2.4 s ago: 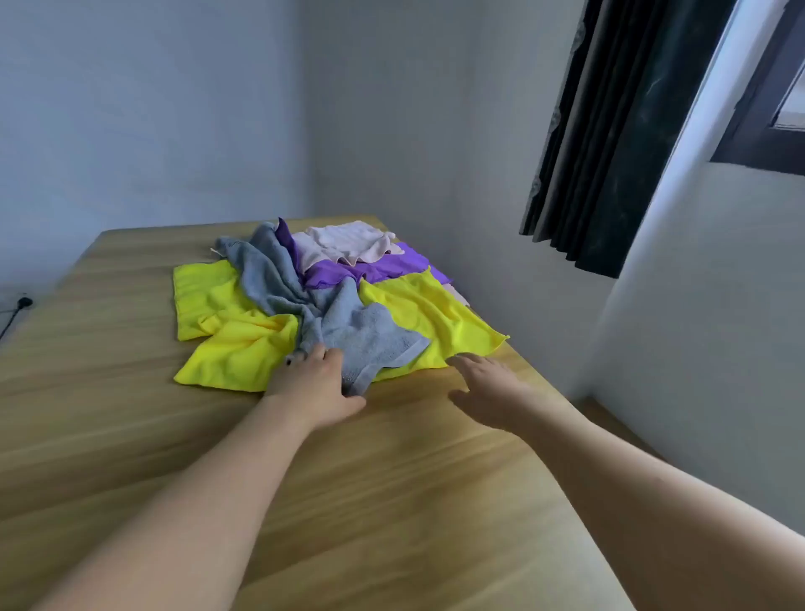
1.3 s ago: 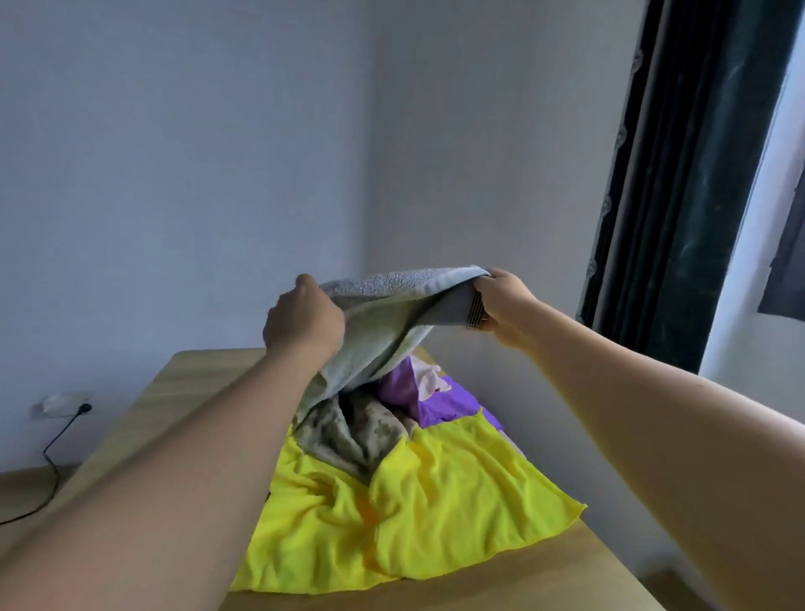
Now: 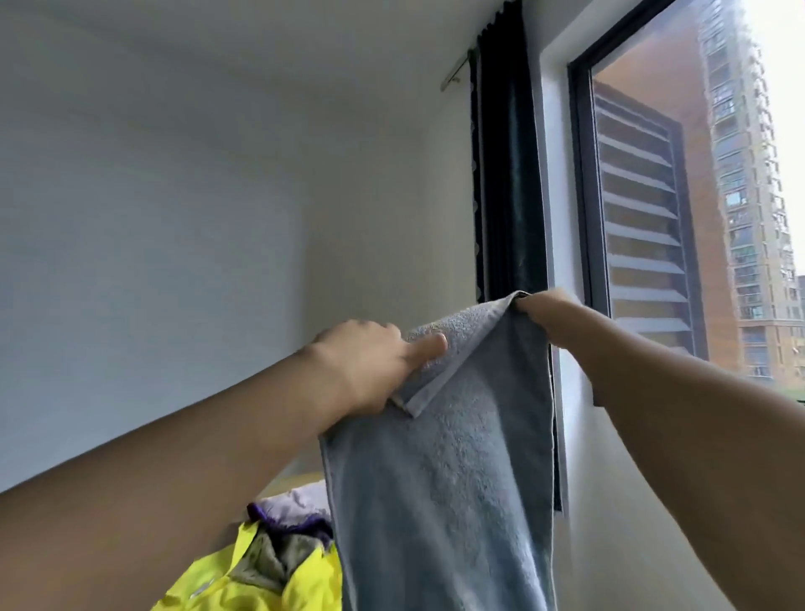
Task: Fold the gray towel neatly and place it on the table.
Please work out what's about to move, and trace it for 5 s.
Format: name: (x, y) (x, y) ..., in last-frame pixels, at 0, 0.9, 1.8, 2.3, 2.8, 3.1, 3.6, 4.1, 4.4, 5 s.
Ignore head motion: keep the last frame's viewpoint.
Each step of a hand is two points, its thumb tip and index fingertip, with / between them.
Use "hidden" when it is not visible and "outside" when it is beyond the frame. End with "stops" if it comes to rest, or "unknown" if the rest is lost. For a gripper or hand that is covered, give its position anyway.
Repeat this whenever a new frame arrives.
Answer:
gray towel: (443, 460) (416, 450) (415, 454) (432, 452) (446, 455) (459, 390) (402, 346) (361, 417) (371, 407) (382, 427)
left hand: (395, 372)/(436, 343) (400, 332)/(376, 348) (418, 335)/(403, 319) (395, 336)/(398, 346) (392, 322)/(383, 331) (399, 237)/(380, 251) (364, 143)/(364, 158) (345, 317)/(343, 317) (341, 306)/(342, 309) (354, 303)/(351, 307)
right hand: (508, 304)/(517, 315) (466, 359)/(468, 350) (425, 353)/(426, 351) (468, 340)/(479, 340) (497, 331)/(486, 322) (488, 259)/(495, 261) (440, 232)/(439, 244) (406, 338)/(413, 339) (406, 319)/(405, 313) (441, 334)/(436, 329)

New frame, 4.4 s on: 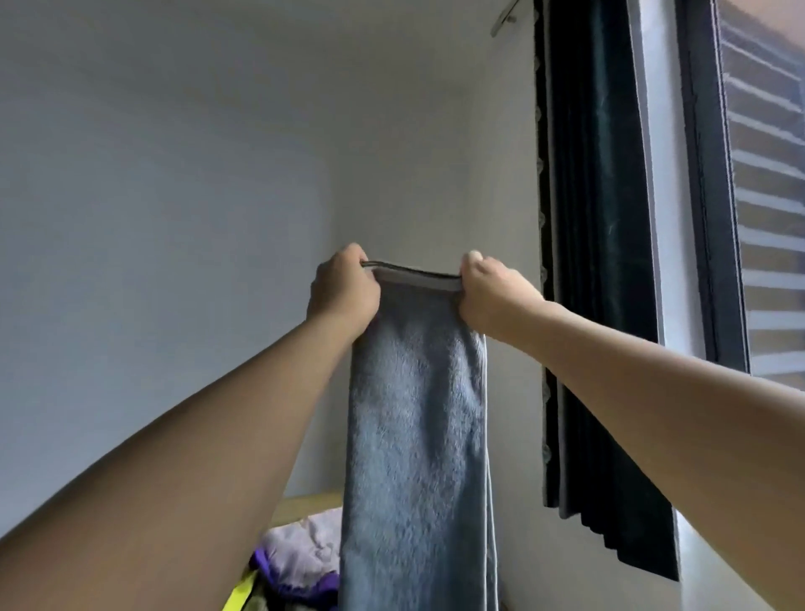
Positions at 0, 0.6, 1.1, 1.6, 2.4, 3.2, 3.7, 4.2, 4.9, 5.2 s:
gray towel: (415, 447) (445, 519) hidden outside outside outside outside outside hidden outside
left hand: (366, 271)/(367, 275) (385, 242)/(379, 251) outside outside outside outside outside outside outside outside
right hand: (475, 294)/(472, 283) (573, 311)/(556, 302) outside outside outside outside outside outside outside outside

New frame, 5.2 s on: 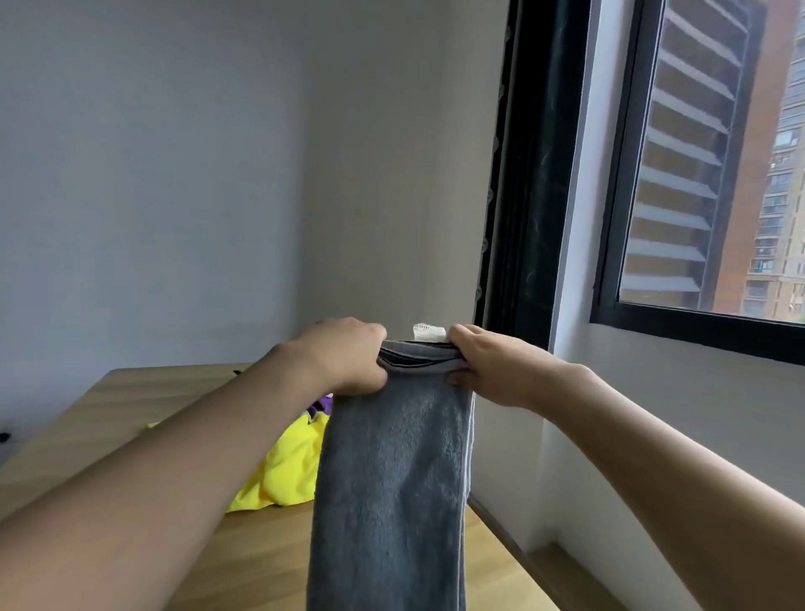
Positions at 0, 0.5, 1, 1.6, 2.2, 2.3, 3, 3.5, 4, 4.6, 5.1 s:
gray towel: (394, 479) (404, 442) outside outside outside (398, 609) (424, 608) (424, 578) (415, 586) (413, 584) (409, 593)
left hand: (376, 364)/(372, 350) (377, 436)/(380, 428) outside (354, 542)/(364, 539) (353, 541)/(354, 535) (351, 529)/(352, 517) outside (378, 541)/(379, 554) (388, 532)/(365, 560) (381, 532)/(376, 548) (380, 539)/(363, 567)
right hand: (451, 371)/(459, 354) (462, 421)/(461, 417) (470, 604)/(464, 592) (423, 541)/(421, 536) (423, 541)/(422, 533) (425, 528)/(424, 518) outside (448, 541)/(459, 546) (436, 518)/(446, 541) (442, 518)/(450, 548) (446, 529)/(453, 551)

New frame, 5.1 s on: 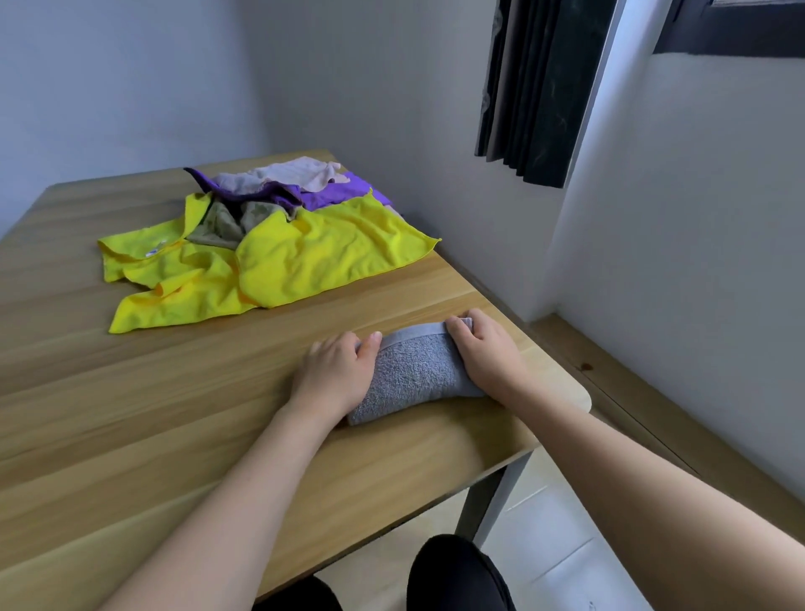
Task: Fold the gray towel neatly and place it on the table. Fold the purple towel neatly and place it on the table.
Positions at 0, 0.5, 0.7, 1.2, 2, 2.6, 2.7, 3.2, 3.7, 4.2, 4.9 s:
gray towel: (415, 370) (438, 236) (473, 173) (747, 111) (599, 146) (435, 317) (433, 313) (432, 301) stops
purple towel: (283, 196) (283, 196) (283, 196) (283, 196) (283, 196) (283, 196) (283, 196) (283, 196) (287, 173) (302, 103) (310, 40)
left hand: (375, 331)/(361, 357) (420, 192)/(388, 232) (455, 112)/(415, 147) (702, 105)/(687, 117) (571, 136)/(560, 144) (412, 298)/(406, 301) (393, 290)/(392, 293) (295, 205)/(298, 198) (278, 151)/(281, 151) (282, 32)/(286, 19) outside
right hand: (451, 315)/(459, 335) (464, 195)/(470, 217) (507, 141)/(509, 205) (769, 68)/(772, 109) (607, 116)/(610, 147) (466, 282)/(462, 292) (457, 272)/(452, 279) (377, 215)/(375, 215) (355, 214)/(356, 212) (311, 151)/(329, 142) (369, 76)/(360, 76)

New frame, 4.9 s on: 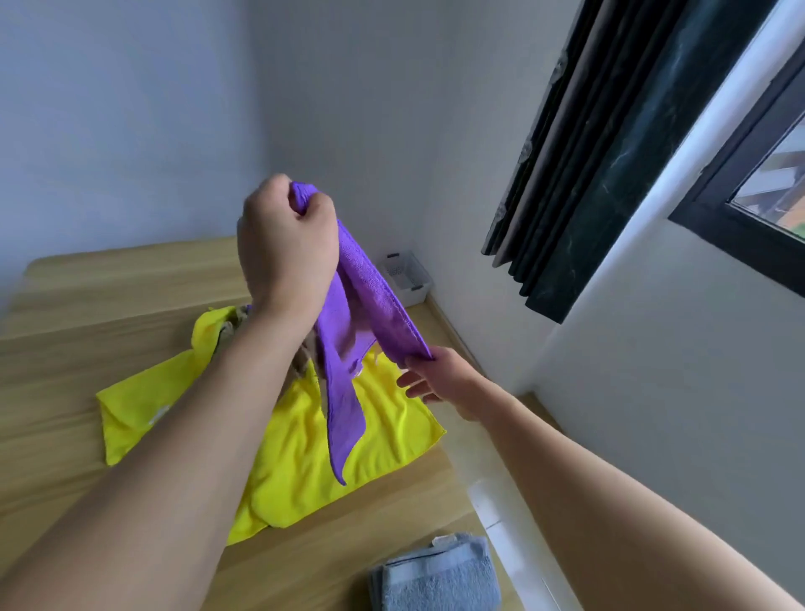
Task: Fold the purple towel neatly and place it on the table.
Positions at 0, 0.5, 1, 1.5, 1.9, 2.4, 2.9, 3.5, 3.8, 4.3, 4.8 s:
purple towel: (352, 315) (334, 321) (386, 320) (366, 319) (409, 355) (420, 355) (425, 424) outside outside outside outside
left hand: (307, 204)/(292, 223) (286, 161)/(267, 188) (366, 105)/(360, 108) (473, 149)/(430, 157) (576, 157)/(518, 161) (471, 265)/(424, 275) (459, 396)/(473, 387) unknown
right hand: (407, 360)/(400, 371) (433, 272)/(412, 265) (479, 241)/(493, 240) (450, 255)/(446, 265) (463, 343)/(476, 350) (531, 271)/(528, 278) (520, 374)/(542, 361) outside unknown

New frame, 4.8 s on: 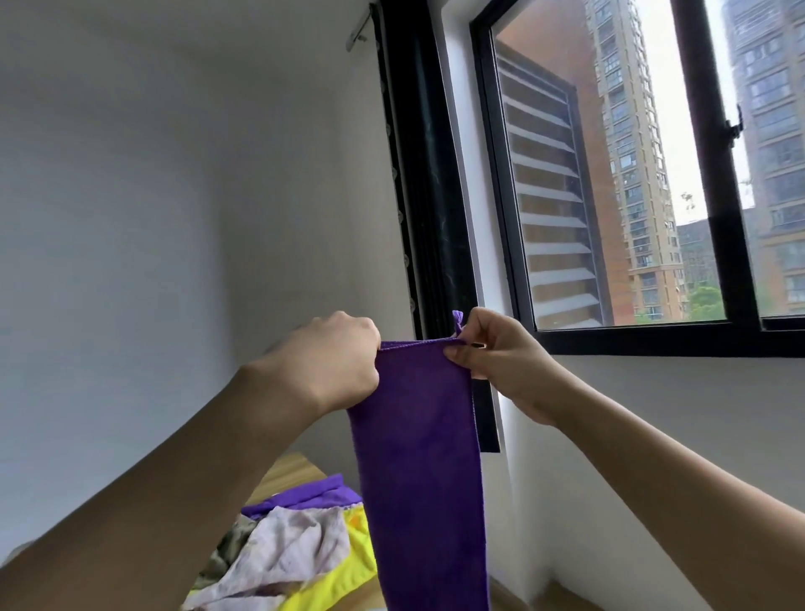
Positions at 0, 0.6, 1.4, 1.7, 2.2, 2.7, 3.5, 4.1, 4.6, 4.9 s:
purple towel: (421, 472) (357, 506) (222, 530) outside outside outside outside outside outside outside
left hand: (352, 358)/(364, 373) (285, 368)/(297, 370) (211, 503)/(206, 499) outside outside outside outside outside outside outside
right hand: (444, 351)/(465, 349) (397, 364)/(375, 368) (296, 445)/(279, 440) outside outside outside outside outside outside (406, 610)/outside

